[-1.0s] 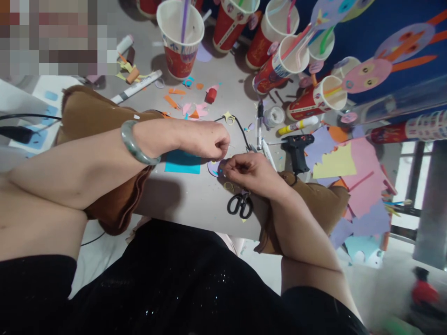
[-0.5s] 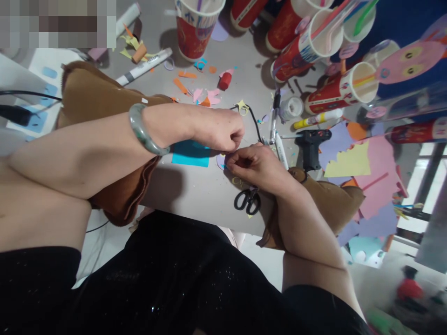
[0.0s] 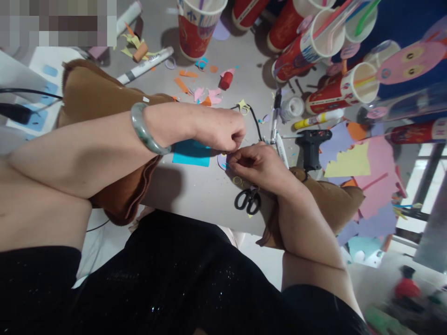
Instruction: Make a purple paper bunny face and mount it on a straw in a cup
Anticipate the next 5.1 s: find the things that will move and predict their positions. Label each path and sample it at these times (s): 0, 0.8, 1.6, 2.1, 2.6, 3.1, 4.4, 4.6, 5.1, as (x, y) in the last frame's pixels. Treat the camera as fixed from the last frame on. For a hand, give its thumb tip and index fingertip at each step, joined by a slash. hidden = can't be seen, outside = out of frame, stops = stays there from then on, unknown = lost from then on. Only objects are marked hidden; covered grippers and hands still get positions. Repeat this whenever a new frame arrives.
left hand: (227, 146)/(227, 152) (228, 148)/(230, 154) (229, 148)/(228, 153) (230, 144)/(233, 154) (198, 198)/(222, 175) (213, 197)/(224, 167) (200, 189)/(223, 172) (201, 187)/(224, 170) (203, 192)/(224, 176)
right hand: (230, 164)/(234, 171) (232, 165)/(234, 171) (232, 164)/(232, 171) (231, 164)/(232, 170) (233, 162)/(228, 169) (232, 162)/(226, 168) (231, 162)/(224, 167) (231, 162)/(225, 167) (240, 157)/(235, 161)

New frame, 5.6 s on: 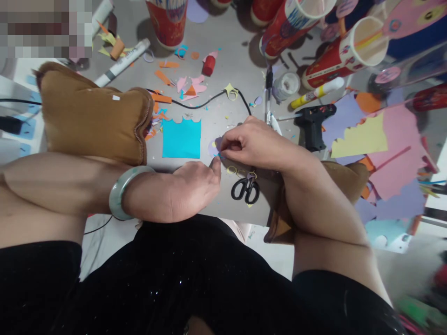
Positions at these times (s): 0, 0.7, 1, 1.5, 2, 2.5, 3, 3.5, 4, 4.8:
left hand: (199, 184)/(217, 168) (198, 186)/(211, 175) (198, 185)/(214, 175) (200, 180)/(217, 169) (199, 180)/(217, 170) (198, 182)/(217, 169) (198, 183)/(217, 169) (199, 181)/(220, 167) stops

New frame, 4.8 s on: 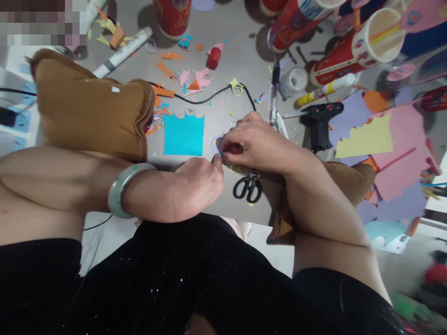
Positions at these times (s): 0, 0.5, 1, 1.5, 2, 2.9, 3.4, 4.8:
purple paper bunny face: (217, 144) (219, 145) (236, 130) (265, 106) (277, 69) (275, 83) (276, 82) (268, 81)
tiny blue paper cutout: (221, 154) (223, 154) (238, 142) (262, 122) (270, 91) (264, 100) (265, 99) hidden
left hand: (204, 177)/(223, 165) (203, 178)/(222, 164) (234, 137)/(236, 142) (255, 125)/(251, 119) (266, 89)/(253, 99) (267, 103)/(251, 107) (264, 102)/(251, 107) (261, 100)/(255, 106)
right hand: (224, 152)/(220, 156) (227, 138)/(225, 139) (243, 134)/(247, 136) (267, 99)/(286, 99) (255, 99)/(270, 98) (260, 96)/(267, 106) (256, 97)/(264, 106) (257, 98)/(273, 110)

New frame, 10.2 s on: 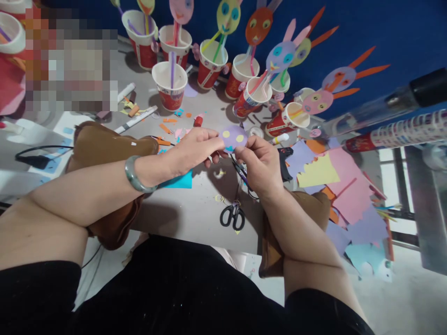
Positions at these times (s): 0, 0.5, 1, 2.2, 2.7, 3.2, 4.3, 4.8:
purple paper bunny face: (233, 139) (230, 140) (231, 140) (211, 175) stops
tiny blue paper cutout: (229, 149) hidden hidden (210, 182) stops
left hand: (228, 145)/(226, 154) (230, 150)/(224, 156) (234, 148)/(226, 154) (213, 208)/(214, 199) (213, 221)/(217, 194) (209, 226)/(220, 197) (207, 241)/(222, 203) (206, 242)/(223, 204)

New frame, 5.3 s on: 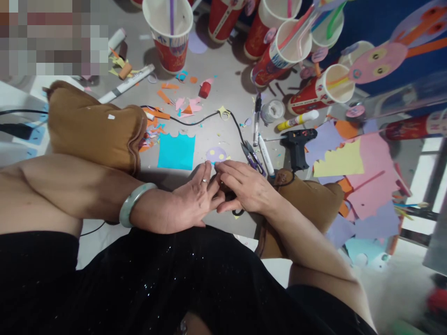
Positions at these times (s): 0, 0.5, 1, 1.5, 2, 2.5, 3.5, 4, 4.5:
left hand: (203, 223)/(222, 187) (203, 222)/(220, 186) (205, 222)/(222, 188) (206, 222)/(225, 189) (208, 220)/(224, 189) (210, 219)/(226, 190) (217, 217)/(226, 186) (217, 214)/(224, 183) (217, 213)/(223, 183)
right hand: (215, 211)/(214, 179) (216, 212)/(214, 179) (216, 213)/(215, 178) (222, 187)/(226, 174) (227, 157)/(225, 155) (261, 131)/(255, 118) (206, 108)/(205, 111) (202, 108)/(200, 110) (205, 109)/(212, 101)

